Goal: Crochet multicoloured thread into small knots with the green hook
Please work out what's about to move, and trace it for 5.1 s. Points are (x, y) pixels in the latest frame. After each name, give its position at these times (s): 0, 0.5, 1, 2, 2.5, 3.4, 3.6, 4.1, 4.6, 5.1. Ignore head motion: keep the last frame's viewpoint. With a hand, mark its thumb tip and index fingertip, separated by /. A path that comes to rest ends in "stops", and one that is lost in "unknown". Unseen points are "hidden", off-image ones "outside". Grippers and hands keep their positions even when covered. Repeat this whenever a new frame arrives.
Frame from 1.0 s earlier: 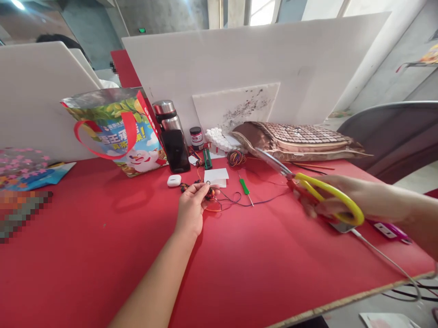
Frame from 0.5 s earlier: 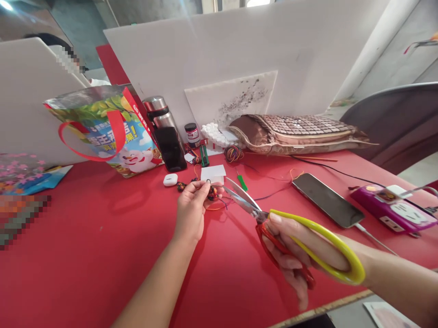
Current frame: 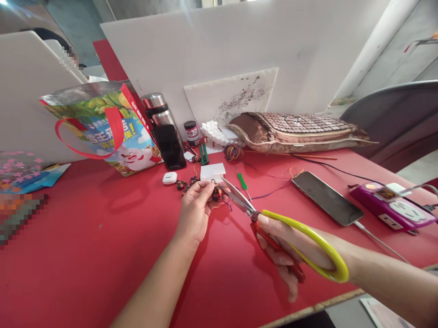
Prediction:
scissors with yellow and red handles: (266, 225) (262, 221) (278, 187) stops
multicoloured knotted thread piece: (217, 194) (217, 194) (215, 194) (224, 199) (227, 200) (224, 202) stops
left hand: (221, 182)/(213, 186) (219, 182)/(213, 186) (219, 181)/(212, 186) (230, 191)/(223, 197) (233, 199)/(228, 200) (232, 197)/(225, 199) (232, 196)/(225, 200) (231, 196)/(224, 200) (232, 197)/(224, 196) (228, 198)/(226, 196)
right hand: (253, 213)/(270, 250) (249, 215)/(279, 252) (268, 191)/(289, 202) (227, 196)/(227, 205) (229, 196)/(231, 207) (227, 199)/(225, 199) (229, 198)/(227, 200) (230, 197)/(230, 203) (228, 190)/(234, 193) (231, 187)/(237, 188)

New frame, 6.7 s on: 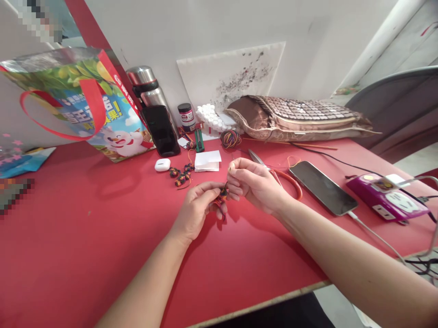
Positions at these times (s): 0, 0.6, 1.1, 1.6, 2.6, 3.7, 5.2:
multicoloured knotted thread piece: (223, 193) (220, 195) (220, 192) (215, 186) (217, 187) (222, 181) (220, 190)
left hand: (225, 190)/(229, 191) (223, 191)/(222, 197) (222, 188)/(224, 184) (215, 185)/(215, 184) (218, 184)/(216, 186) (220, 183)/(215, 179) (218, 184)/(216, 190)
right hand: (228, 171)/(235, 173) (221, 178)/(228, 181) (229, 169)/(234, 174) (228, 168)/(230, 174) (219, 184)/(222, 184) (219, 180)/(228, 177) (222, 182)/(226, 185)

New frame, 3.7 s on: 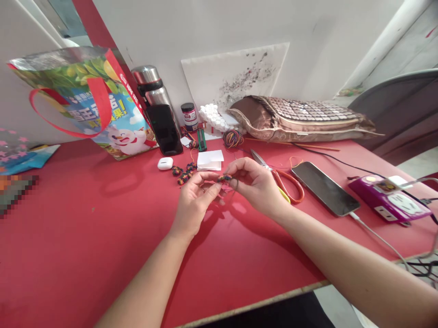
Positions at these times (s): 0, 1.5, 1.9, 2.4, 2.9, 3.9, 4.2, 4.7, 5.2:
multicoloured knotted thread piece: (225, 179) (223, 189) (222, 189) (219, 182) (217, 182) (223, 185) (222, 184) (226, 190) (219, 182)
left hand: (223, 182)/(218, 178) (221, 182)/(219, 188) (228, 191)/(221, 189) (223, 183)/(219, 184) (227, 191)/(223, 185) (222, 184)/(218, 187) (222, 185)/(218, 183) (229, 193)/(221, 191) (222, 185)/(215, 184)
right hand: (223, 179)/(231, 176) (225, 180)/(229, 184) (225, 189)/(233, 191) (223, 183)/(230, 185) (224, 186)/(235, 186) (227, 185)/(240, 185) (227, 186)/(231, 183) (226, 185)/(237, 188) (226, 177)/(234, 185)

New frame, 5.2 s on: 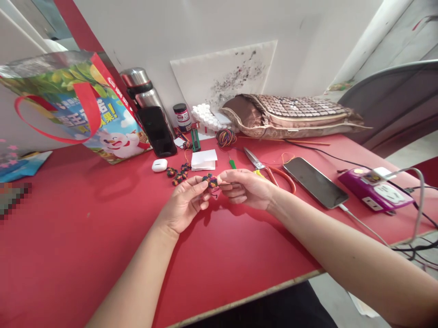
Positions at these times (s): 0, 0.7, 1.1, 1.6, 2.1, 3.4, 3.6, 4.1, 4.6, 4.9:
multicoloured knotted thread piece: (211, 182) (210, 184) (215, 184) (215, 183) (213, 182) (213, 191) (214, 190) (211, 184) (209, 186) (213, 181)
left hand: (213, 184)/(208, 184) (216, 191)/(216, 187) (217, 189)/(212, 189) (215, 187)/(210, 187) (214, 185)/(212, 186) (214, 185)/(209, 189) (215, 186)/(209, 190) (210, 178)/(210, 183) (205, 175)/(209, 183) (213, 182)/(210, 182)
right hand: (217, 177)/(227, 185) (217, 182)/(229, 189) (218, 182)/(235, 184) (217, 182)/(230, 186) (216, 182)/(232, 186) (215, 190)/(222, 190) (216, 191)/(223, 189) (213, 188)/(221, 188) (214, 191)/(221, 187) (213, 186)/(219, 183)

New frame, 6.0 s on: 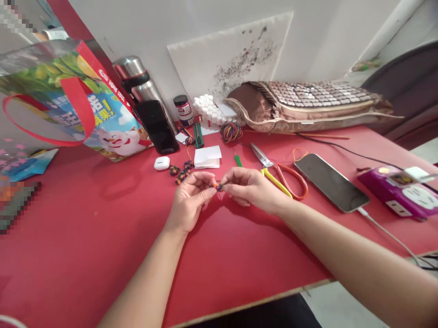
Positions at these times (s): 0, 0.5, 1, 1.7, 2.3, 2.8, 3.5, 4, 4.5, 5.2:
multicoloured knotted thread piece: (218, 186) (220, 187) (223, 191) (223, 194) (221, 188) (224, 194) (219, 188) (214, 183) (213, 179) (218, 183)
left hand: (221, 189)/(213, 181) (225, 193)/(218, 188) (225, 200)/(220, 192) (224, 193)/(221, 194) (222, 191)/(217, 187) (225, 195)/(220, 193) (218, 189)/(216, 187) (213, 184)/(207, 183) (218, 188)/(212, 180) (204, 177)/(196, 175)
right hand: (219, 191)/(224, 189) (222, 192)/(226, 185) (227, 192)/(231, 188) (225, 197)/(229, 191) (225, 186)/(229, 184) (224, 189)/(230, 189) (224, 187)/(231, 187) (221, 188)/(226, 188) (225, 174)/(225, 166) (227, 187)/(221, 195)

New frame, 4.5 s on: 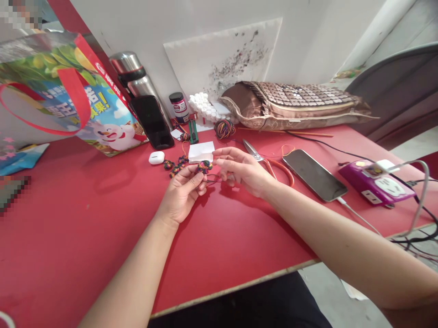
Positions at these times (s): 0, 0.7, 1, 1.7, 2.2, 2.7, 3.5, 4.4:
multicoloured knotted thread piece: (204, 168) (209, 173) (207, 169) (210, 180) (211, 181) (209, 177) stops
left hand: (209, 176)/(203, 170) (196, 167)/(188, 165) (204, 169)/(203, 172) (210, 176)/(203, 179) (214, 178)/(209, 176) (209, 180)/(209, 171) stops
right hand: (215, 162)/(216, 157) (217, 176)/(212, 183) (217, 176)/(206, 179) (216, 175)/(213, 180) (214, 176)/(213, 182) (221, 167)/(222, 173) (208, 184)/(215, 195) (210, 172)/(217, 182)

